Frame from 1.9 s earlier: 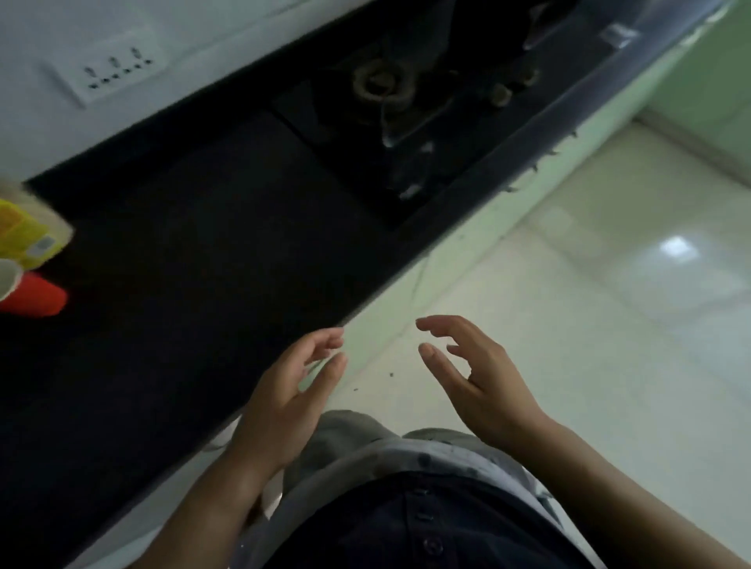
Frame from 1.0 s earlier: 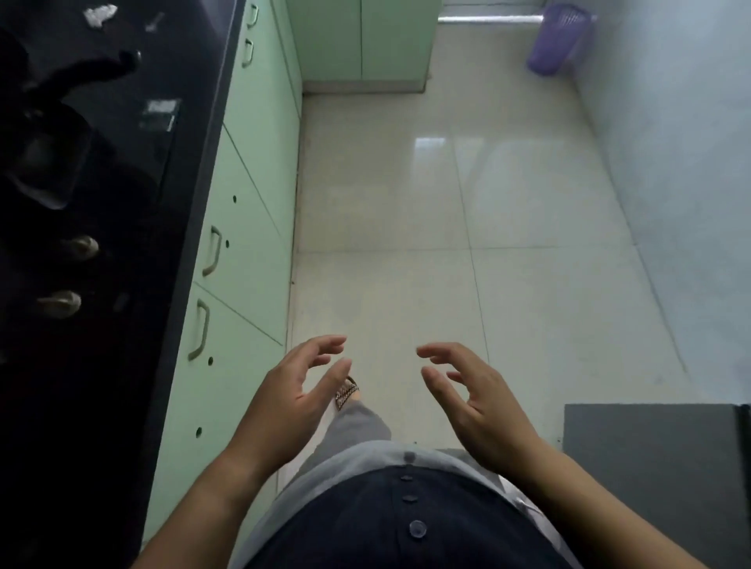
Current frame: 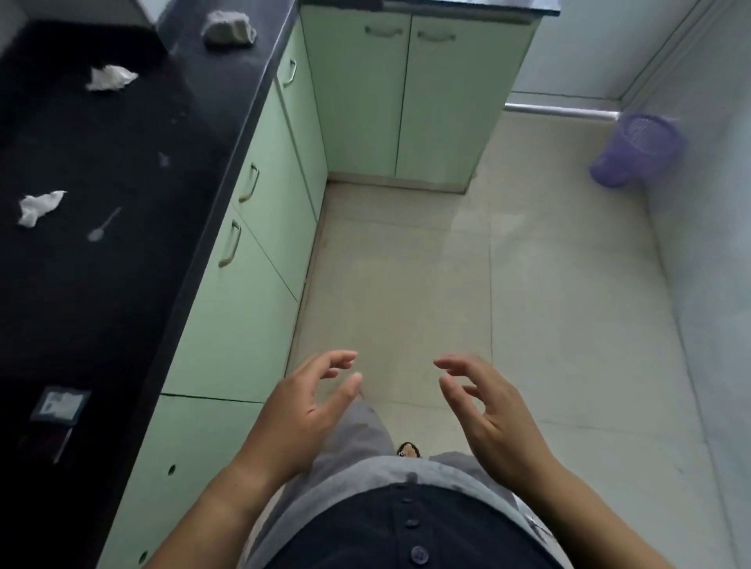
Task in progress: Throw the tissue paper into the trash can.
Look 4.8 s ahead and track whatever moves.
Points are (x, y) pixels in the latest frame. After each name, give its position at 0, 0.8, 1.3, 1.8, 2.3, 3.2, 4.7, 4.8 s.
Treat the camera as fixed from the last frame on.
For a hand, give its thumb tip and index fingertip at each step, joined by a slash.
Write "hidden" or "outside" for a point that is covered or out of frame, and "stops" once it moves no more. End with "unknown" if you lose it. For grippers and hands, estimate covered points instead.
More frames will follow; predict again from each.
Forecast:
crumpled white tissue: (111, 79) (111, 79) (111, 79) (98, 88) (106, 110) (17, 212) (36, 183) (42, 167)
twisted white tissue: (40, 208) (40, 208) (40, 208) (40, 208) (40, 208) (31, 217) (47, 190) (53, 174)
left hand: (359, 378)/(363, 355) (149, 90)/(147, 86) (77, 111)/(69, 121) (102, 145)/(84, 164) (87, 135)/(73, 154) (22, 257)/(2, 263) (5, 243)/outside outside
right hand: (447, 379)/(430, 362) (196, 32)/(198, 54) (79, 43)/(81, 52) (91, 82)/(84, 84) (101, 100)/(95, 106) (18, 212)/(2, 220) (7, 182)/(11, 184) (9, 163)/(17, 166)

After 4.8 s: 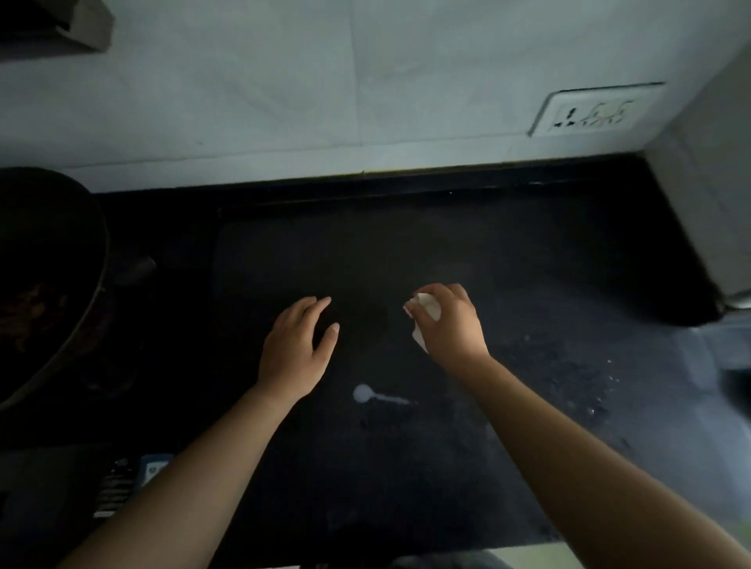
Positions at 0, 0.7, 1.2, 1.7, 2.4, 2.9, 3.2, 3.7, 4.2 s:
crumpled white tissue: (426, 312) outside hidden hidden hidden hidden hidden outside outside
twisted white tissue: (424, 319) outside hidden hidden hidden hidden hidden outside outside
left hand: (334, 324)/(327, 297) outside unknown
right hand: (410, 298)/(415, 294) outside unknown

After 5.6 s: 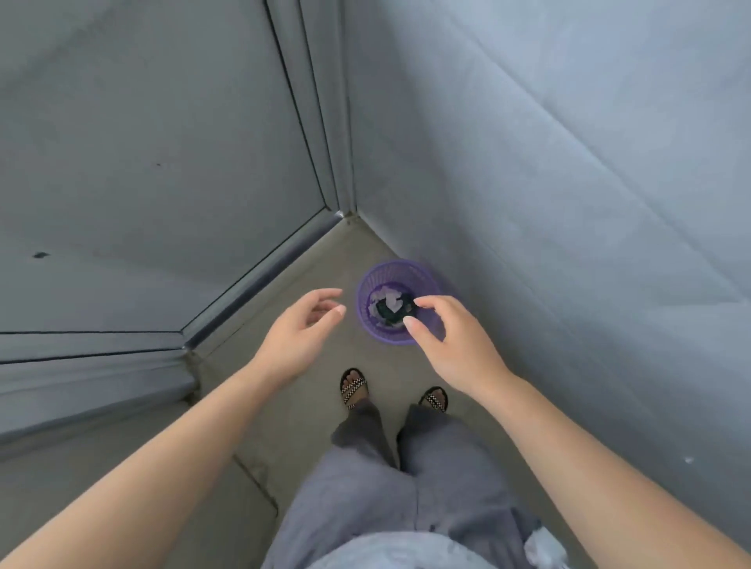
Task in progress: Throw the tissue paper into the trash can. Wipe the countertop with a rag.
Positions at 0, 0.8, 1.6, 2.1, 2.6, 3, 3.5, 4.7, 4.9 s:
left hand: (342, 306)/(348, 293) (329, 510)/(355, 455) outside outside outside unknown
right hand: (408, 317)/(412, 299) (552, 564)/(504, 495) outside outside outside unknown

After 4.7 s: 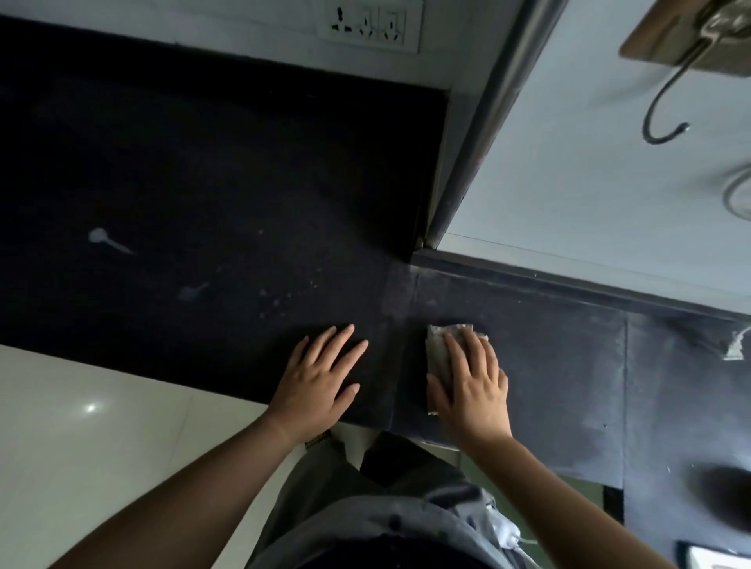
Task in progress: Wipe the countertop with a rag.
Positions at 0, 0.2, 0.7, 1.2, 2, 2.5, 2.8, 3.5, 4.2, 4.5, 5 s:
folded grey rag: (452, 364) (450, 359) (390, 357) (280, 288) (230, 311) (237, 303) (254, 275) (234, 287) (240, 281) (189, 287) (147, 274)
left hand: (355, 386)/(360, 344) (356, 385)/(361, 344) (326, 350)/(332, 321) (147, 311)/(157, 285) (132, 325)/(148, 289) (141, 321)/(151, 290) (143, 320)/(152, 288) (152, 325)/(150, 286) (148, 321)/(149, 284) (91, 313)/(107, 278) (20, 278)/(48, 248)
right hand: (431, 373)/(448, 340) (418, 369)/(442, 338) (373, 349)/(389, 320) (272, 280)/(295, 265) (213, 312)/(238, 291) (221, 313)/(238, 287) (243, 278)/(260, 255) (227, 299)/(235, 273) (229, 283)/(247, 263) (177, 290)/(199, 268) (140, 267)/(167, 253)

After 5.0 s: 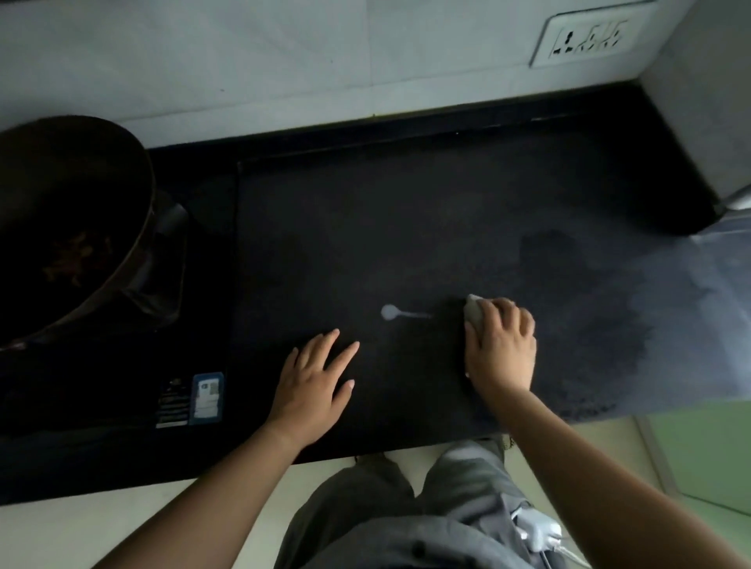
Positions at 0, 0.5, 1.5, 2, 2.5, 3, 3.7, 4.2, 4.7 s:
folded grey rag: (481, 328) (474, 320) (420, 336) (382, 337) (391, 307) (463, 289) (490, 287) (513, 341) (522, 353)
left hand: (350, 379)/(354, 341) (348, 381)/(352, 345) (349, 381)/(352, 346) (334, 381)/(328, 345) (333, 382)/(328, 345) (363, 384)/(356, 349) (437, 390)/(408, 361) (425, 409)/(409, 368) (413, 418)/(405, 375)
right hand: (468, 324)/(480, 303) (463, 311)/(476, 294) (407, 341)/(413, 315) (370, 341)/(373, 314) (378, 306)/(387, 283) (454, 285)/(463, 266) (480, 289)/(478, 264) (502, 345)/(503, 316) (509, 351)/(519, 325)

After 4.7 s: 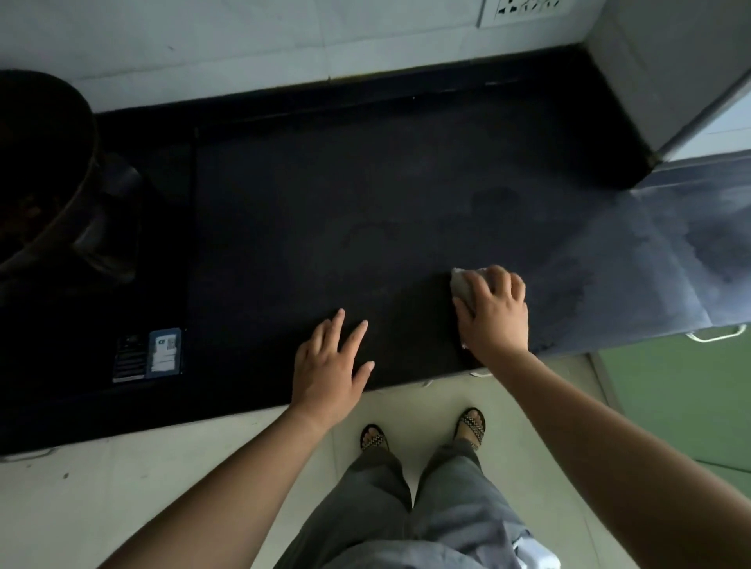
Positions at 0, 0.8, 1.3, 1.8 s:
folded grey rag: (469, 299) (611, 400) outside outside
left hand: (367, 364)/(360, 325) (496, 362)/(481, 319) (675, 313)/(627, 286) (688, 297)/(662, 265)
right hand: (456, 297)/(467, 274) (602, 379)/(618, 352) outside (746, 228)/(733, 212)

